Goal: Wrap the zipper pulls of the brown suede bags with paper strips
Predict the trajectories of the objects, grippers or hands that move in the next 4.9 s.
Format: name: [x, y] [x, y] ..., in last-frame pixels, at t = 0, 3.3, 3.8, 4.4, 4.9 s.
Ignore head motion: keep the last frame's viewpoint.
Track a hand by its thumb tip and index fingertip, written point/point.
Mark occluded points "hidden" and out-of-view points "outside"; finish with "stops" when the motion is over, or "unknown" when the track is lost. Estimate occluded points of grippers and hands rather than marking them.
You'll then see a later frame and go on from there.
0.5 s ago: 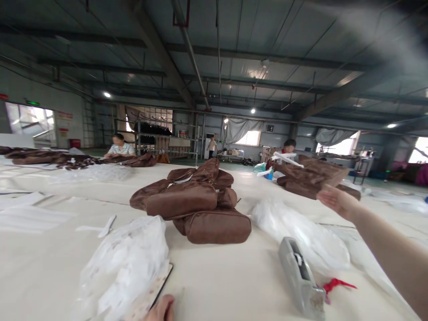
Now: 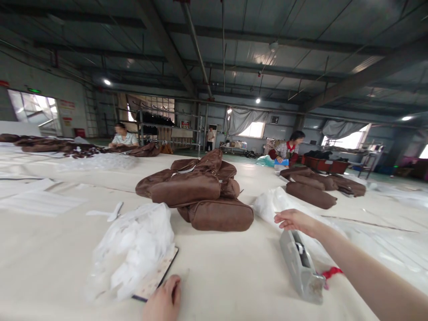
brown suede bag: [185, 189] [281, 289] [277, 274] [259, 275] [251, 268]
right hand: [276, 213]/[276, 221] [282, 244]/[279, 229] [283, 255]/[280, 241] [269, 232]/[268, 225] outside

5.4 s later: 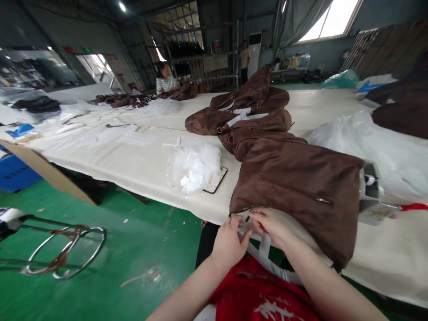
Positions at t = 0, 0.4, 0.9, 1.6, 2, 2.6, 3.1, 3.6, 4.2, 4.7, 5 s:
brown suede bag: [300, 192] [301, 190] [304, 190] [303, 190] [302, 190] [303, 192] [304, 190] [303, 189] [303, 188] [303, 189] [281, 176]
white paper strip: [243, 229] [235, 234] [224, 241] [227, 254] [227, 251] [230, 249] [233, 248] [237, 244] [238, 243] [239, 240] [231, 250]
left hand: [248, 232]/[245, 221] [250, 227]/[249, 231] [243, 218]/[247, 230] [249, 221]/[247, 234] [249, 217]/[247, 230] [251, 218]/[250, 231] [252, 215]/[252, 230] [254, 214]/[254, 227] [253, 212]/[252, 225] [253, 215]/[255, 229] [228, 271]/[222, 274]
right hand: [248, 214]/[254, 222] [253, 218]/[255, 222] [246, 209]/[246, 215] [244, 213]/[250, 226] [249, 210]/[255, 223] [248, 211]/[252, 223] [250, 211]/[254, 223] [250, 207]/[256, 221] [251, 205]/[257, 219] [255, 205]/[257, 216] [251, 217]/[251, 228]

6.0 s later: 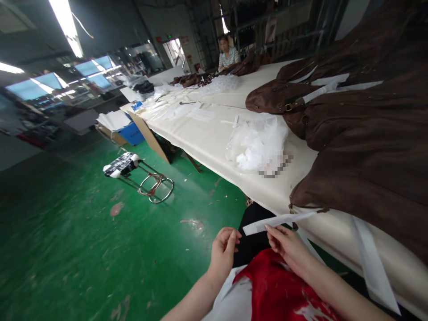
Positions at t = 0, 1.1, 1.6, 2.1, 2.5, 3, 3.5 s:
white paper strip: [274, 222] hidden hidden [280, 221] [283, 224] [282, 225] [274, 219]

